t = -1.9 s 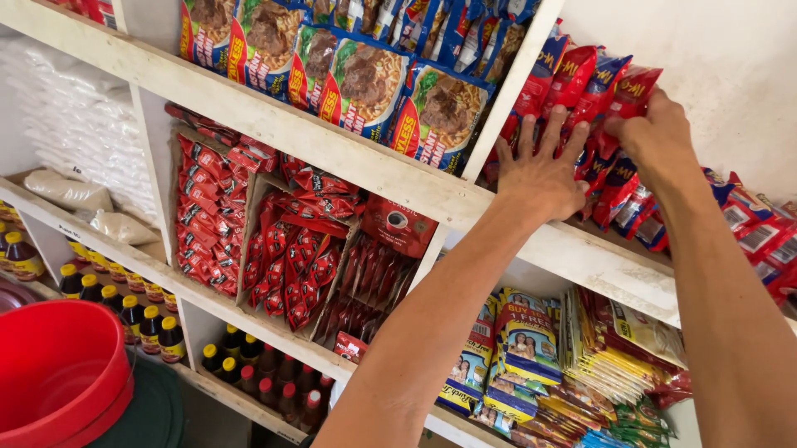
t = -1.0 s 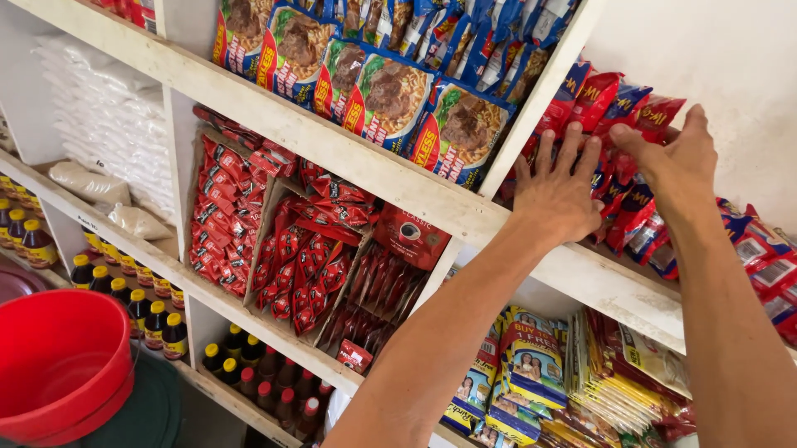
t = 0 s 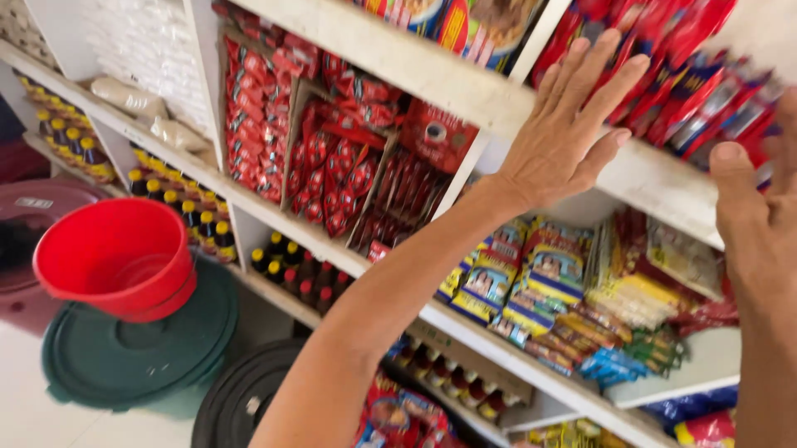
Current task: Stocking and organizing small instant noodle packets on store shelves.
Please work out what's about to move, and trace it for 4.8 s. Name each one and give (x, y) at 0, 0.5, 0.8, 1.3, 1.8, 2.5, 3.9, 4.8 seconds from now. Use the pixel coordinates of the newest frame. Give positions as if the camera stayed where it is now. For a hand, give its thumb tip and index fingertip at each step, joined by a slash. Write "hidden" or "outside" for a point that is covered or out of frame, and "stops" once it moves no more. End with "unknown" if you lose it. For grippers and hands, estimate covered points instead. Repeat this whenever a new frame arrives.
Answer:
red and blue Ho-Mi noodle packet: hidden (356, 438) (356, 438) (356, 438) (356, 438) (358, 436) (380, 410) (399, 393)
left hand: (622, 129)/(631, 70) (412, 327)/(408, 289) (344, 399)/(333, 368) (326, 403)/(314, 376) (330, 393)/(327, 390) (343, 394)/(342, 388) (378, 387)/(377, 386) (369, 401)/(369, 393)
right hand: (719, 155)/(776, 118) (562, 333)/(578, 311) (473, 405)/(472, 396) (423, 439)/(422, 432) outside outside (412, 397)/(411, 401) (441, 399)/(439, 396)

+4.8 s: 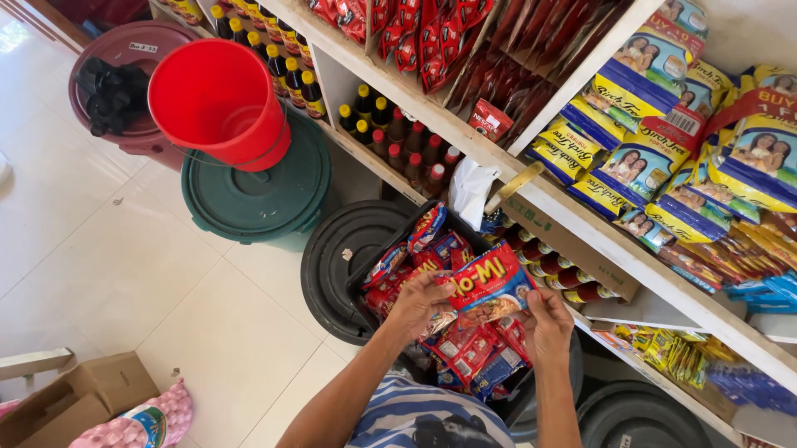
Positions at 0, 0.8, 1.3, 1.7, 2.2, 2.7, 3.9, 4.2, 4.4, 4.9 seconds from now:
red and blue Ho-Mi noodle packet: (487, 285) (486, 303) (491, 306) (494, 296) (497, 289) (488, 285) (517, 299) (524, 303) (531, 310) (536, 310)
left hand: (452, 287)/(451, 278) (462, 282)/(463, 280) (464, 288)/(454, 285) (458, 278)/(457, 281) (461, 264)/(467, 267) (462, 260)/(466, 269) (491, 277)/(503, 275) (518, 313)/(518, 282) (522, 318)/(525, 286) (530, 326)/(522, 299)
right hand: (534, 295)/(531, 290) (508, 306)/(508, 292) (504, 310)/(504, 293) (511, 308)/(511, 292) (528, 305)/(517, 293) (528, 312)/(515, 305) (562, 289)/(541, 276) (557, 290)/(540, 279) (571, 287)/(561, 285) (557, 276)/(558, 260)

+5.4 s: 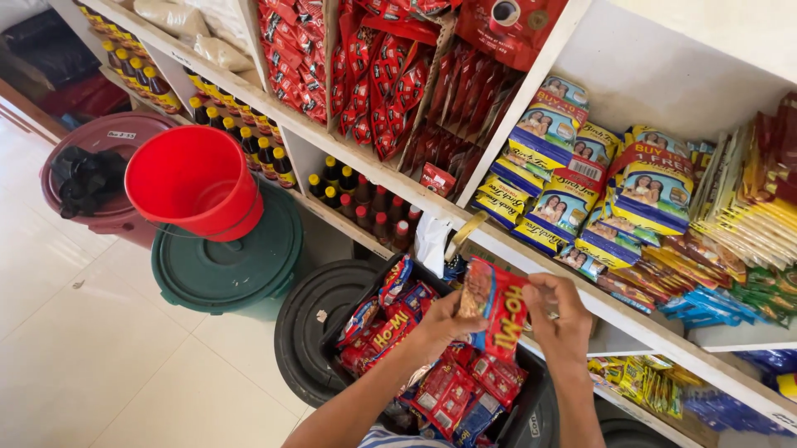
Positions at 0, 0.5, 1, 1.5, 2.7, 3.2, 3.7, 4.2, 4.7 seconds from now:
red and blue Ho-Mi noodle packet: (494, 309) (490, 299) (558, 252) (630, 229) outside outside outside outside outside
left hand: (488, 329)/(490, 301) (492, 316)/(489, 287) (562, 310)/(548, 224) (624, 210)/(596, 134) outside outside outside outside outside
right hand: (526, 292)/(533, 280) (502, 340)/(506, 309) (558, 306)/(575, 248) (588, 278)/(669, 209) outside outside outside outside outside

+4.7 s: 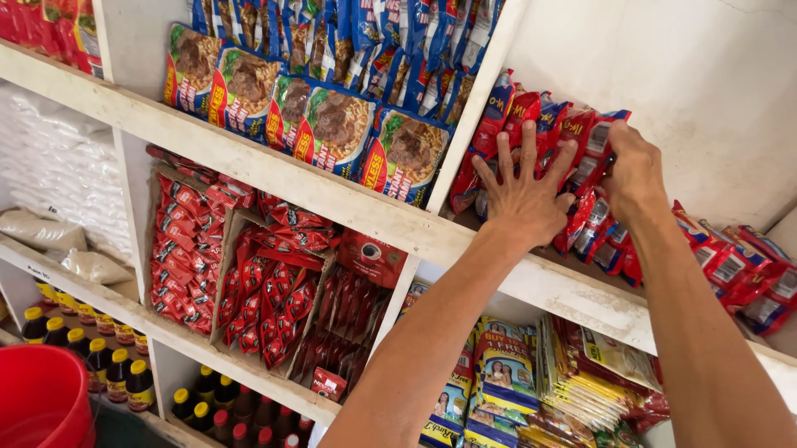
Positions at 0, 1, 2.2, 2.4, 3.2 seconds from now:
left hand: (573, 200)/(572, 140) (572, 172)/(594, 128) outside outside outside
right hand: (621, 123)/(599, 127) (636, 225)/(654, 186) outside outside outside

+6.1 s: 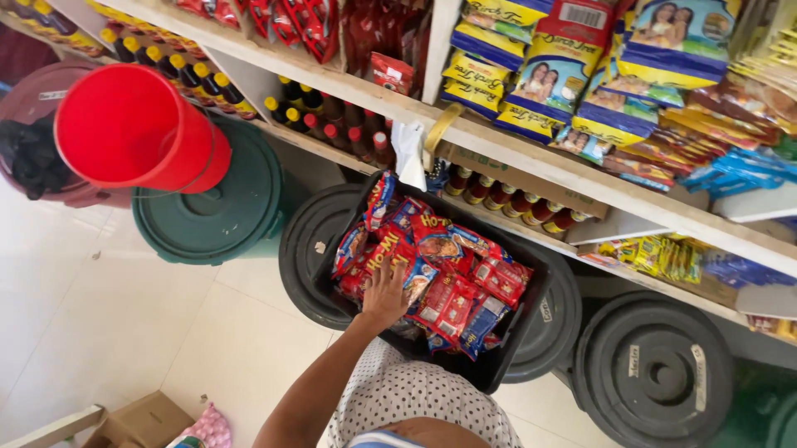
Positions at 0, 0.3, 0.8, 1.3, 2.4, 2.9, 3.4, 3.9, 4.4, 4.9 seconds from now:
red and blue Ho-Mi noodle packet: (406, 271) (406, 271) (406, 276) (435, 285) (452, 276) (460, 284) (469, 276) (471, 267) (486, 269) (493, 263)
left hand: (405, 293)/(401, 262) (406, 297)/(403, 265) (413, 294)/(396, 245) (438, 302)/(417, 266) (417, 269)/(420, 266) (426, 266)/(429, 264) (430, 271)/(432, 267) (430, 267)/(430, 268) (437, 283)/(443, 268) (454, 267)/(448, 266)

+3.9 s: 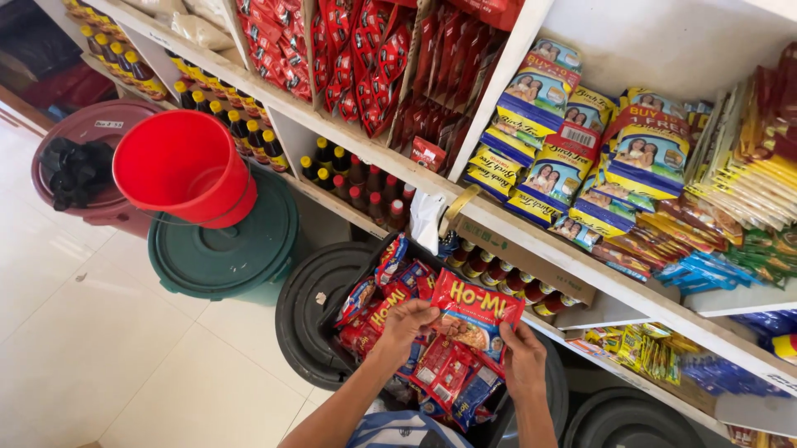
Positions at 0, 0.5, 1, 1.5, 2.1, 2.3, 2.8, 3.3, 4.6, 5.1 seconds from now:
red and blue Ho-Mi noodle packet: (473, 315) (486, 318) (495, 309) (492, 299) (564, 314) (576, 313) (689, 249) (705, 259) hidden hidden
left hand: (435, 311)/(435, 313) (441, 326)/(447, 313) (461, 308)/(456, 307) (477, 312)/(474, 313) (533, 315)/(522, 283) (552, 287)/(542, 243) (644, 181)/(646, 185) (698, 188)/(687, 175) outside outside
right hand: (505, 324)/(501, 314) (529, 332)/(533, 316) (536, 325)/(542, 306) (512, 327)/(532, 309) (554, 329)/(569, 306) (561, 332)/(584, 302) (667, 287)/(677, 271) (689, 283)/(694, 267) unknown

